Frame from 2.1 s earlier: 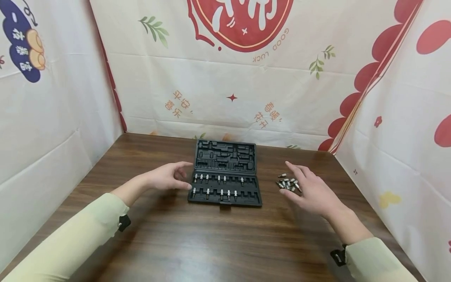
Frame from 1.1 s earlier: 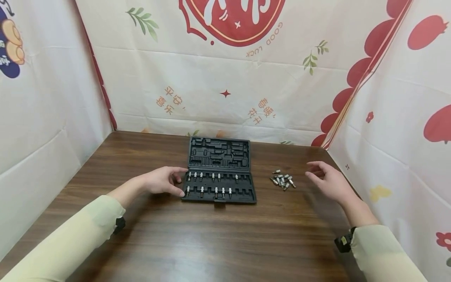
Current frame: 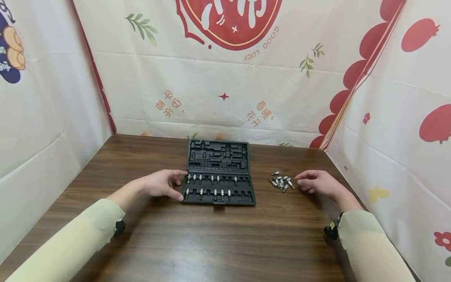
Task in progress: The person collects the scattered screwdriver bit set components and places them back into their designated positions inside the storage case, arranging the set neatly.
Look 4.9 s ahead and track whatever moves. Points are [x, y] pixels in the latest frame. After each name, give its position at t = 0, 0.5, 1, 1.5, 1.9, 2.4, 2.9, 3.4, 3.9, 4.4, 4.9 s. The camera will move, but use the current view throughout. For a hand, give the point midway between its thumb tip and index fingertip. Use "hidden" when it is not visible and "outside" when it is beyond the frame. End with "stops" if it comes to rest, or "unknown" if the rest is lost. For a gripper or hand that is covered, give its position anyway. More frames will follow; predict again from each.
silver screwdriver bit socket: [290, 184] [290, 183] [290, 184] [293, 184] [296, 181] [296, 176] [291, 171] [284, 166] [273, 162] [261, 159] [247, 158]
right hand: [304, 181] [299, 185] [299, 187] [301, 187] [304, 183] [302, 175] [297, 172] [289, 167] [279, 163] [267, 159] [254, 160]

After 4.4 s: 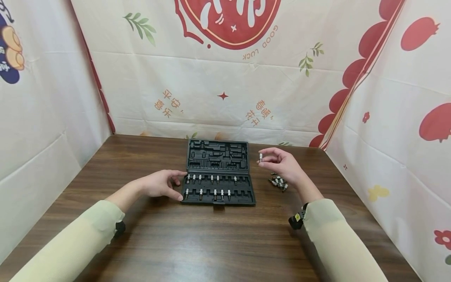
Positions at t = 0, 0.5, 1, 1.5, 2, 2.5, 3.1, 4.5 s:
silver screwdriver bit socket: [261, 158] [247, 158] [234, 163] [226, 164] [218, 166] [213, 171] [208, 175] [206, 178]
right hand: [267, 159] [254, 159] [241, 163] [232, 165] [225, 167] [220, 172] [214, 177] [212, 175]

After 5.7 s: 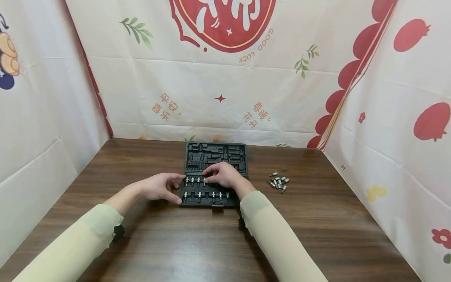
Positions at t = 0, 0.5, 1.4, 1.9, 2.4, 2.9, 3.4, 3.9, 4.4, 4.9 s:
right hand: [210, 178] [210, 178] [222, 169] [237, 167] [261, 167] [285, 172] [292, 184] [292, 188] stops

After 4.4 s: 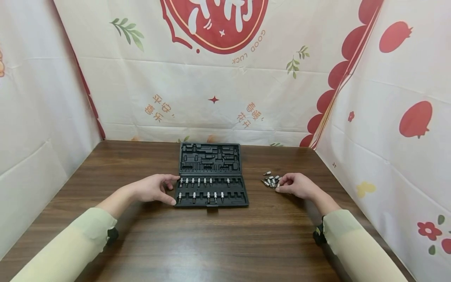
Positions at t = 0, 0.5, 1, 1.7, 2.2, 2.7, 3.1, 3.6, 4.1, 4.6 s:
silver screwdriver bit socket: [278, 186] [281, 185] [283, 179] [265, 167] [248, 165] [235, 167] [228, 168] [222, 172] [218, 178] [217, 179]
right hand: [285, 188] [288, 188] [289, 181] [271, 167] [254, 166] [242, 167] [234, 168] [229, 173] [225, 178] [224, 179]

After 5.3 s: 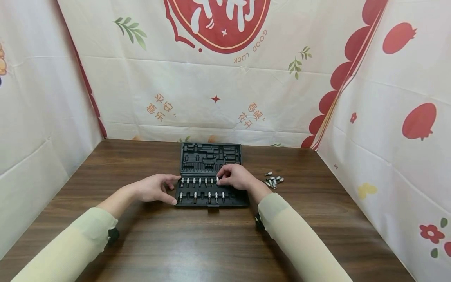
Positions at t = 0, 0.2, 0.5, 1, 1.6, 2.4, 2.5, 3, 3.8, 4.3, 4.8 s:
right hand: [225, 181] [225, 179] [224, 178] [223, 175] [223, 176] [223, 175] [223, 175] [230, 170] [261, 173] [280, 176] [291, 178]

